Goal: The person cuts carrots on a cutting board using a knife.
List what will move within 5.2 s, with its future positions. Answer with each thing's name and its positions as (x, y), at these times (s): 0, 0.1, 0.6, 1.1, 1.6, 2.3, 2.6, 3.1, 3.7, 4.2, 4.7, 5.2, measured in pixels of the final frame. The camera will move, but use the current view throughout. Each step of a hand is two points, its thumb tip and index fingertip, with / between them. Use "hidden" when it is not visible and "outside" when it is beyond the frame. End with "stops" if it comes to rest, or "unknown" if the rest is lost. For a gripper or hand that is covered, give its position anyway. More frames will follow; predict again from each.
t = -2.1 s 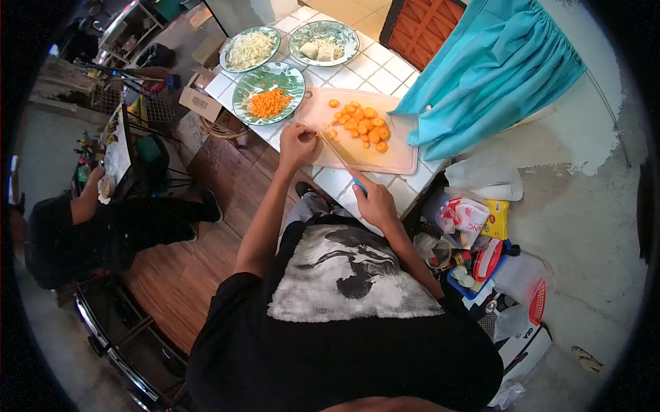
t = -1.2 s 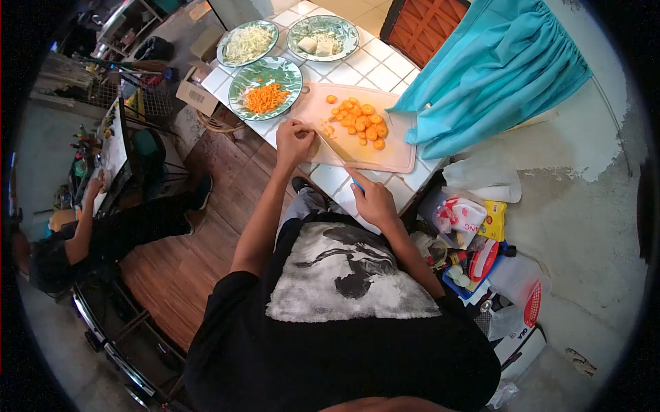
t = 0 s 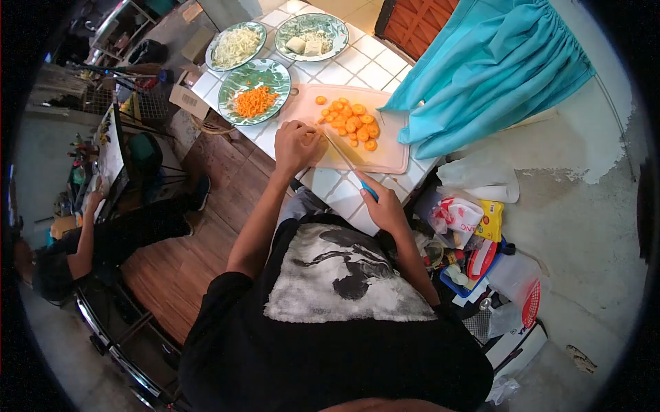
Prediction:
blue-handled kitchen knife: (352, 168) (352, 168) (348, 172) (344, 168) (343, 169) (337, 169) (335, 169) (331, 160) (344, 173) (357, 169) (333, 165) (343, 156)
left hand: (317, 137)/(313, 133) (318, 139)/(314, 134) (314, 141)/(309, 133) (311, 138)/(310, 130) (313, 139)/(311, 134) (312, 140)/(310, 135) (311, 140)/(309, 135) (312, 142)/(310, 138) (313, 133)/(312, 128) (317, 134)/(314, 129) (287, 124)/(287, 119) (301, 129)/(299, 127)
right hand: (364, 193)/(359, 174) (362, 190)/(358, 169) (363, 198)/(358, 179) (358, 191)/(353, 169) (355, 191)/(350, 169) (348, 194)/(344, 170) (347, 195)/(345, 171) (343, 188)/(339, 164) (359, 203)/(355, 181) (371, 197)/(367, 176) (347, 190)/(341, 168) (353, 178)/(350, 155)

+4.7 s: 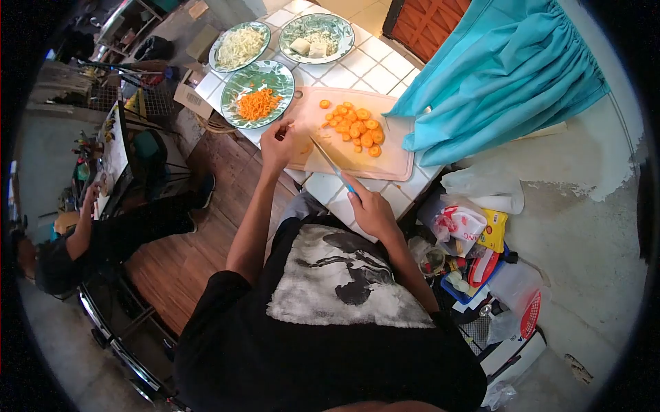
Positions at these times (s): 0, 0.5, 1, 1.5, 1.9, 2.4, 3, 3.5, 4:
blue-handled kitchen knife: (337, 170) (348, 161) (344, 167) stops
left hand: (293, 127)/(293, 123) (306, 133)/(305, 131) (309, 135)/(308, 129) (307, 138)/(307, 132) (309, 137)/(309, 131) (308, 142)/(309, 136) (308, 139)/(304, 137) (305, 139)/(300, 141) (312, 142)/(309, 140)
right hand: (350, 195)/(345, 173) (357, 183)/(354, 161) (352, 189)/(350, 166) (351, 191)/(348, 168) (351, 190)/(347, 166) (353, 191)/(350, 167) stops

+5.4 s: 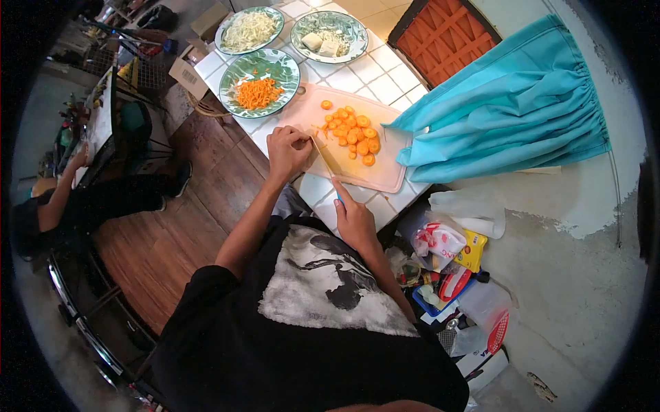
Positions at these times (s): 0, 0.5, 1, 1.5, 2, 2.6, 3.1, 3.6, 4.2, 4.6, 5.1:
blue-handled kitchen knife: (330, 174) (327, 170) (343, 180) (345, 179) (330, 183) (355, 181) (341, 174) (341, 179) stops
left hand: (309, 143)/(307, 139) (309, 142)/(306, 139) (301, 138)/(301, 131) (301, 162)/(299, 147) (326, 187)/(329, 167) (308, 145)/(303, 135) (296, 162)/(292, 152) (299, 160)/(294, 154) (303, 161)/(294, 153) (304, 167)/(296, 159) (302, 161)/(294, 154)
right hand: (336, 203)/(335, 179) (330, 191)/(330, 168) (346, 204)/(348, 182) (342, 202)/(349, 180) (330, 212)/(335, 188) (358, 202)/(361, 183) (349, 191)/(351, 174) (317, 242)/(311, 229) outside outside outside

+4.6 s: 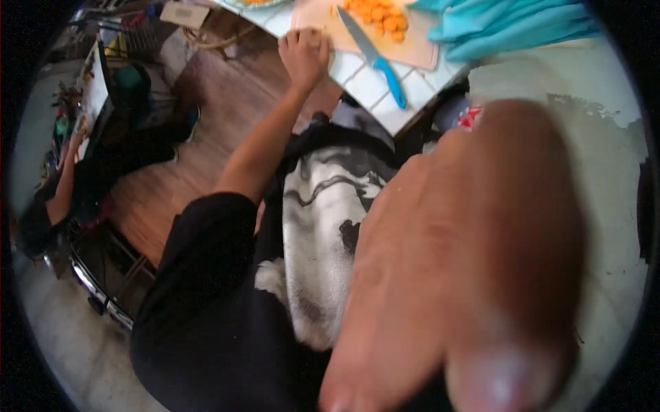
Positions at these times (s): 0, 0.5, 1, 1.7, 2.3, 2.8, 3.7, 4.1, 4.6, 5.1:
blue-handled kitchen knife: (372, 57) (372, 57) (368, 51) (365, 54) (387, 50) (385, 47) (379, 45) stops
left hand: (327, 46)/(317, 39) (324, 38)/(314, 33) (322, 36)/(317, 35) (328, 33)/(321, 33) (323, 33)/(319, 30) stops
right hand: (423, 327)/(377, 329) (514, 366)/(491, 391) (386, 73)/(387, 59) (380, 78)/(385, 53) (389, 75)/(396, 62) (386, 70)/(395, 58) (384, 71)/(389, 56) stops

